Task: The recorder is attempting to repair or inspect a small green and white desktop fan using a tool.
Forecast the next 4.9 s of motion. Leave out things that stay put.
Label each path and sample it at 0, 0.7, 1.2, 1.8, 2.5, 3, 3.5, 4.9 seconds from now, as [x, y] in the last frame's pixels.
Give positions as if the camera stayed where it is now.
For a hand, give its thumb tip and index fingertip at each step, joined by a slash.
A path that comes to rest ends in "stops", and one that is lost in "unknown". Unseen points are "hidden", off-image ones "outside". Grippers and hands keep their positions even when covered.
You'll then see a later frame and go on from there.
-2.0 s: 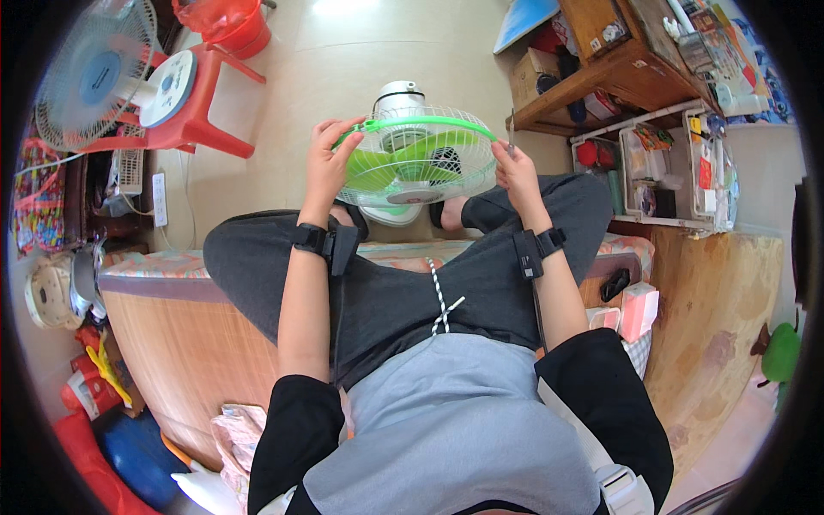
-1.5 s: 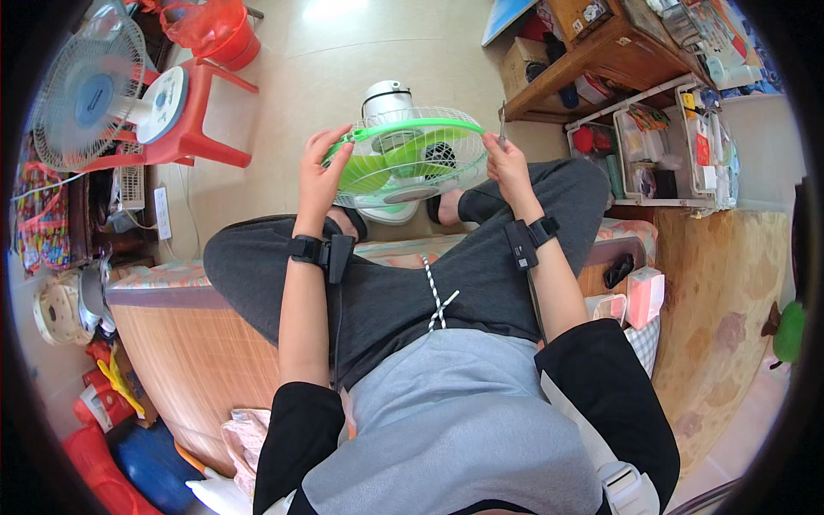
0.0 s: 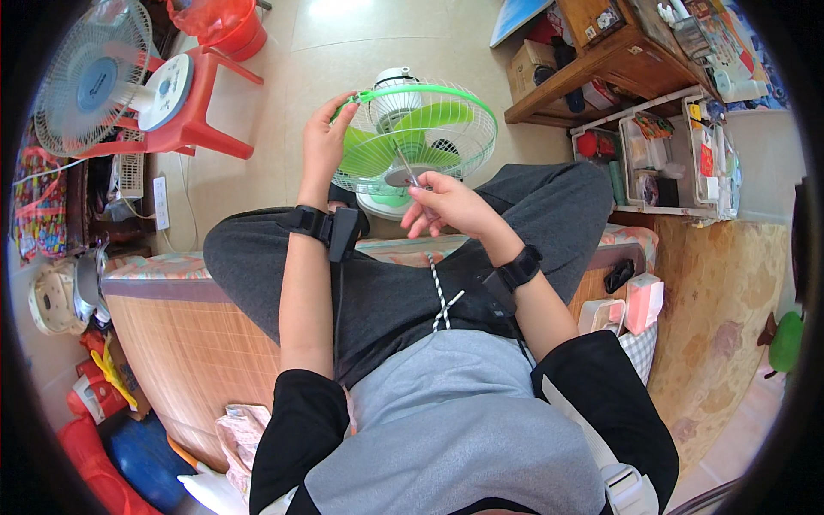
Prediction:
small screwdriver: [409, 173] [388, 182] [402, 163] [396, 146] [448, 107] [428, 103] stops
left hand: [354, 106]/[354, 96] [357, 108]/[357, 100] [356, 110]/[357, 101] [358, 114]/[358, 103] [366, 122]/[363, 111] stops
right hand: [413, 189]/[409, 198] [394, 168]/[384, 177] [407, 165]/[391, 181] [406, 155]/[394, 169] [463, 126]/[453, 124] [453, 101]/[442, 99] [454, 89]/[451, 94] [454, 85]/[459, 103]

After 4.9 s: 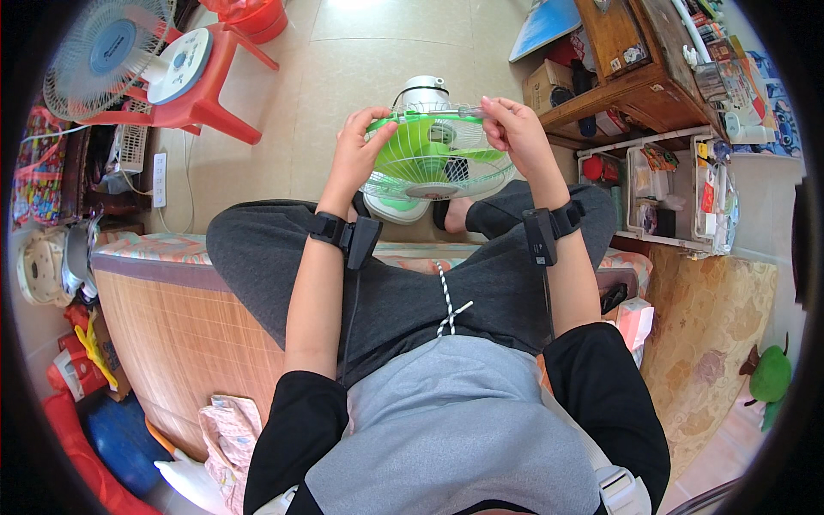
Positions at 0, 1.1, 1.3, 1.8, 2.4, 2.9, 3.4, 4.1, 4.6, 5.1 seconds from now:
small screwdriver: [463, 112] [461, 114] [461, 115] [458, 114] [462, 117] [452, 111] [446, 126] [448, 120] [444, 128] [446, 127]
left hand: [392, 126]/[388, 116] [390, 126]/[384, 117] [390, 128]/[385, 122] [388, 128]/[382, 124] [386, 131]/[380, 128] [385, 130]/[380, 127] [387, 136]/[382, 130] [392, 132]/[385, 127] stops
right hand: [486, 100]/[488, 118] [479, 119]/[480, 114] [478, 117]/[477, 114] [476, 111]/[475, 122] [474, 124]/[470, 123] [469, 110]/[470, 114] [465, 135]/[471, 127] [462, 133]/[472, 142] [454, 127]/[469, 132] [456, 131]/[468, 141]

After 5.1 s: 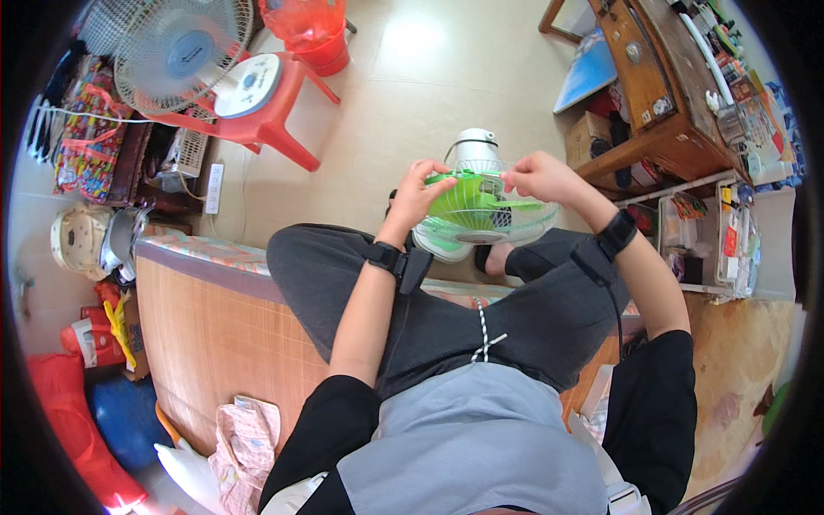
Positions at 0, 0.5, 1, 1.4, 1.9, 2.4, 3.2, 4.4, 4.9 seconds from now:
small screwdriver: [494, 175] [488, 178] [489, 175] [545, 158] [565, 191] [565, 191] [562, 195] [571, 187] [528, 177]
left hand: [451, 183]/[444, 175] [447, 185]/[442, 178] [449, 180]/[444, 171] [454, 182]/[447, 175] [444, 185]/[440, 175] [438, 180]/[441, 174] [443, 159]/[445, 161] [470, 204]/[457, 159] [469, 205]/[456, 162]
right hand: [503, 179]/[513, 189] [502, 185]/[509, 183] [501, 183]/[502, 189] [545, 171]/[550, 169] [550, 199]/[549, 191] [551, 198]/[548, 191] [551, 199]/[547, 192] [558, 194]/[561, 182] [537, 185]/[533, 176]

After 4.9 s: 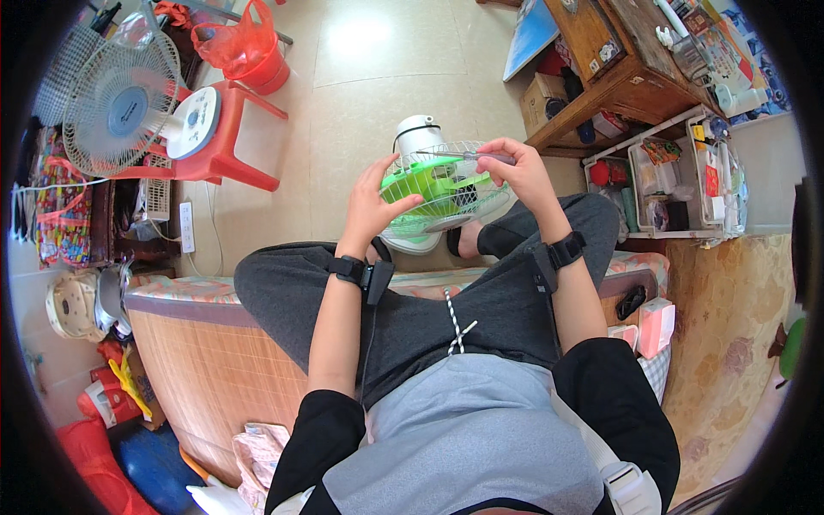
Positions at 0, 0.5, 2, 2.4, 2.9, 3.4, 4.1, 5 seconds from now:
small screwdriver: [471, 156] [470, 154] [467, 153] [466, 149] [456, 157] [448, 161] [433, 167] [430, 171]
right hand: [482, 163]/[477, 154] [475, 157]/[472, 156] [474, 157]/[469, 155] [470, 145]/[468, 151] [468, 165]/[469, 155] [459, 169]/[460, 156] [452, 172]/[456, 163] [436, 167]/[449, 180]

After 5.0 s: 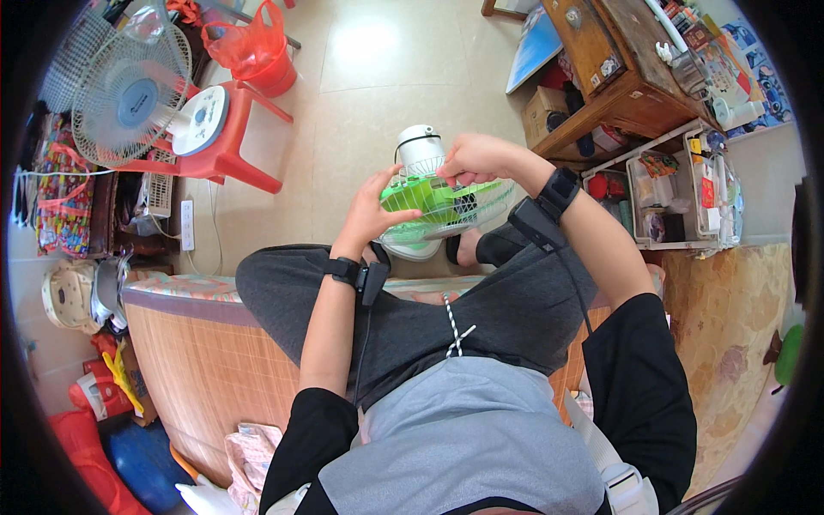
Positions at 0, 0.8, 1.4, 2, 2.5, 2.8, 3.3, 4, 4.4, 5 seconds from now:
green and white desk fan: [435, 196] [439, 193] [439, 194] [440, 190] [434, 191] [441, 196] [443, 189] [425, 177] stops
small screwdriver: [434, 178] [451, 149] [412, 182] [520, 161] [523, 186] [524, 195] [529, 189] [506, 182] [505, 184] [495, 191]
left hand: [416, 214]/[401, 167] [427, 213]/[408, 168] [428, 216]/[411, 171] [401, 186]/[400, 171] [343, 176]/[345, 170] [375, 184]/[381, 197] [377, 196]/[378, 187] [360, 187]/[364, 186] [375, 195]/[372, 198] [374, 186]/[367, 189]
right hand: [440, 174]/[452, 187] [462, 162]/[465, 157] [432, 193]/[427, 180] [512, 167]/[510, 167] [521, 171]/[510, 185] [521, 175]/[513, 192] [524, 184]/[518, 191] [496, 187]/[494, 178] [490, 190]/[493, 179] [473, 187]/[481, 187]

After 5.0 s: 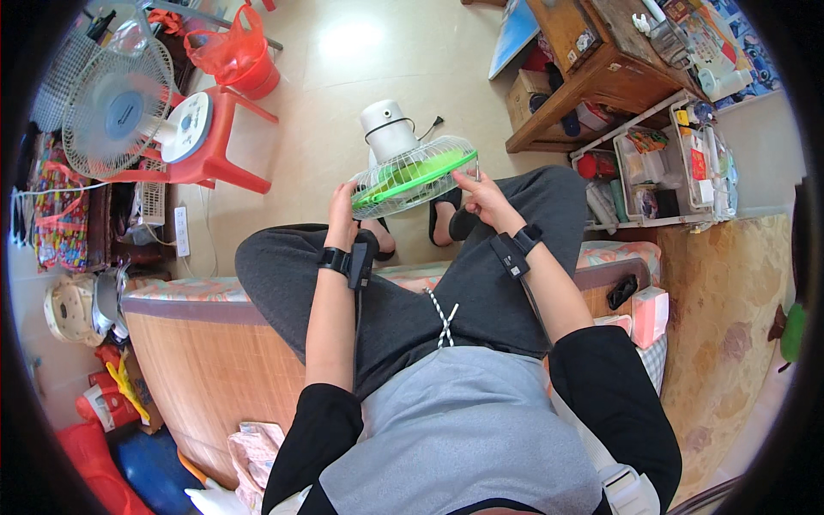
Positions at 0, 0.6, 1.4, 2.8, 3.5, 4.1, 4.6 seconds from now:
green and white desk fan: [409, 167] [400, 158] [405, 165] [401, 137] [386, 134] [370, 143] [359, 157]
small screwdriver: [478, 175] [474, 169] [481, 173] [483, 170] [442, 179] [432, 188] [449, 183]
left hand: [356, 178]/[351, 182] [329, 171]/[321, 168] [344, 177]/[345, 172] [349, 160]/[336, 156] [424, 173]/[401, 119] [365, 175]/[367, 125] [342, 204]/[362, 162]
right hand: [455, 172]/[464, 172] [450, 160]/[457, 176] [462, 169]/[465, 173] [475, 151]/[464, 156] [445, 169]/[429, 164] [424, 193]/[413, 190] [437, 175]/[433, 176]

